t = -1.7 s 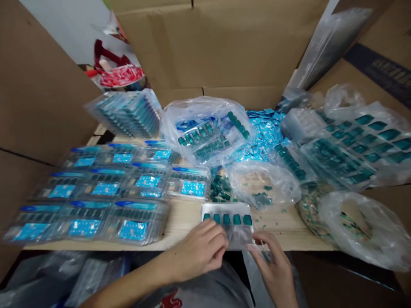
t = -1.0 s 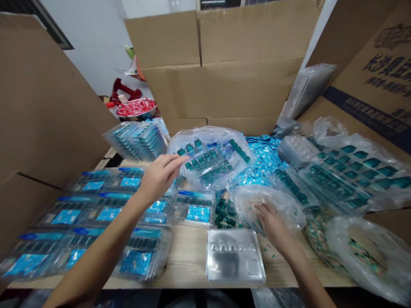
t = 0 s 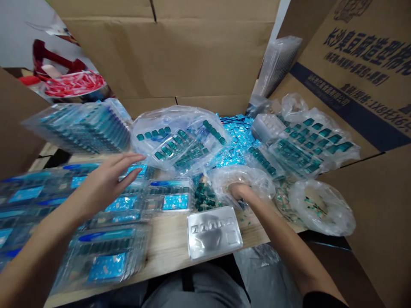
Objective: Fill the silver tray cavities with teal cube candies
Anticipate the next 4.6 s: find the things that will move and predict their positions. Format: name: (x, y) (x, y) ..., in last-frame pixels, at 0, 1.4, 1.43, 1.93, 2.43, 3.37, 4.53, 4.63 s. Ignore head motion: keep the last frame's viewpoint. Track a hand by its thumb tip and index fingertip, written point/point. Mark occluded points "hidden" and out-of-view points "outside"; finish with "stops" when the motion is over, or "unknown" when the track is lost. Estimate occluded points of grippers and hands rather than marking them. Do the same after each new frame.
left hand: (141, 171)/(148, 159) (217, 218)/(219, 213) (216, 217)/(215, 214) (203, 220)/(199, 225) (184, 223)/(195, 214) (204, 209)/(202, 207) unknown

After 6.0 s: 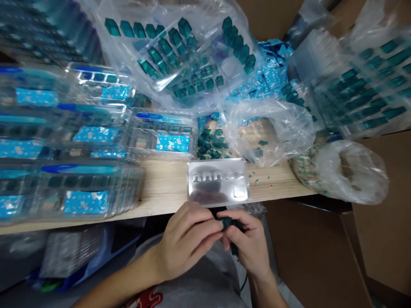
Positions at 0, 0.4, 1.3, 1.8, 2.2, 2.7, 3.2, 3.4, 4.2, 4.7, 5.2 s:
teal cube candy: (227, 225) (228, 215) (236, 217) (240, 174) stops
teal cube candy: hidden hidden hidden hidden (236, 209) (236, 211) (231, 175) (230, 175) stops
teal cube candy: hidden hidden hidden hidden hidden hidden hidden hidden (230, 196) (221, 194) (216, 178)
left hand: (219, 230)/(221, 227) (219, 216)/(224, 212) (210, 225)/(229, 217) (196, 205)/(211, 199) (235, 213)/(241, 200) (231, 216)/(233, 210) (202, 205)/(210, 199) (199, 206)/(207, 202) (218, 202)/(227, 189) (216, 200)/(222, 198) (217, 183)/(218, 178)
right hand: (224, 228)/(219, 216) (231, 221)/(223, 208) (240, 216)/(237, 208) (244, 178)/(238, 167) (241, 200)/(223, 172) (236, 215)/(234, 206) (241, 176)/(231, 170) (240, 177)/(229, 171) (239, 167)/(207, 172) (222, 203)/(220, 189) (224, 187)/(226, 177)

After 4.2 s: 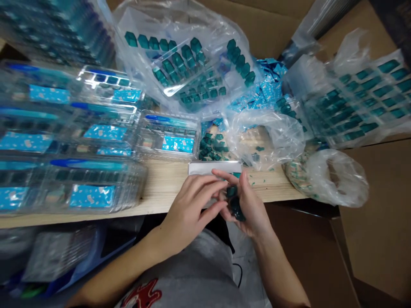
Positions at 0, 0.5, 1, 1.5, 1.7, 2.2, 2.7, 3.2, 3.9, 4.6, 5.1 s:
teal cube candy: (231, 192) (224, 191) (217, 178) stops
teal cube candy: hidden hidden hidden hidden hidden (226, 197) (165, 195) (203, 212) (194, 197) (187, 209) (187, 213)
teal cube candy: hidden hidden hidden (259, 203) (248, 200) (234, 199) (288, 199) (220, 218) hidden hidden hidden
left hand: (221, 198)/(229, 187) (218, 196)/(226, 193) (218, 183)/(219, 178) (217, 181)/(223, 174) (223, 186)/(231, 175) (217, 198)/(224, 198) (184, 193)/(177, 204) (200, 216)/(199, 199) (179, 203)/(183, 196) (181, 208)/(180, 216) (183, 215)/(185, 217)
right hand: (240, 166)/(210, 172) (225, 199)/(224, 185) (225, 186)/(226, 177) (259, 178)/(247, 179) (248, 178)/(240, 175) (229, 203)/(229, 189) (270, 194)/(270, 203) (201, 229)/(202, 198) (194, 198)/(190, 187) (183, 216)/(183, 203) (188, 215)/(188, 203)

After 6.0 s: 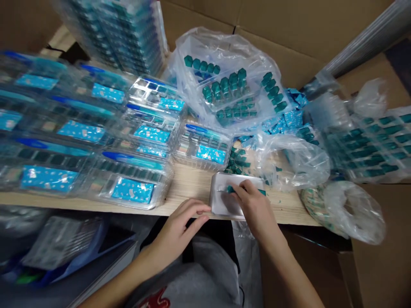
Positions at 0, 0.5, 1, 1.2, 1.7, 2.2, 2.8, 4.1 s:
teal cube candy: (244, 221) (237, 226) (237, 230) (234, 239) (230, 233) (222, 223) (221, 186) hidden
left hand: (204, 215)/(212, 214) (226, 227)/(236, 222) (231, 233)/(235, 229) (234, 245)/(232, 239) (226, 239)/(230, 235) (216, 229)/(215, 230) (208, 238)/(206, 235) (212, 267)/(213, 259)
right hand: (235, 189)/(227, 188) (231, 230)/(240, 211) (236, 233)/(244, 225) (231, 242)/(237, 230) (229, 239)/(229, 227) (229, 225)/(222, 215) (221, 185)/(219, 187) outside

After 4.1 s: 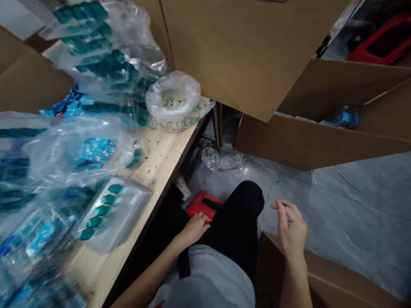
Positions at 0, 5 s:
left hand: (212, 227)/(211, 221) (180, 146)/(179, 145)

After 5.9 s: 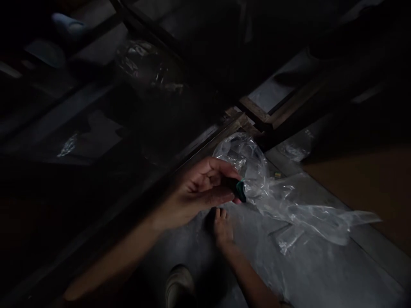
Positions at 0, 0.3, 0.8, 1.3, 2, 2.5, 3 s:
teal cube candy: (238, 189) (248, 158) hidden hidden hidden hidden hidden
clear plastic bag with rolled rim: (243, 163) (243, 163) (243, 163) (243, 163) (243, 163) (233, 160) (225, 153)
left hand: (235, 196)/(238, 180) (244, 160)/(245, 157) (239, 172)/(242, 169) (184, 180)/(182, 177) (231, 173)/(236, 164) (224, 174)/(220, 169) (210, 154)/(211, 164)
right hand: (210, 219)/(213, 212) (238, 249)/(228, 239) unknown

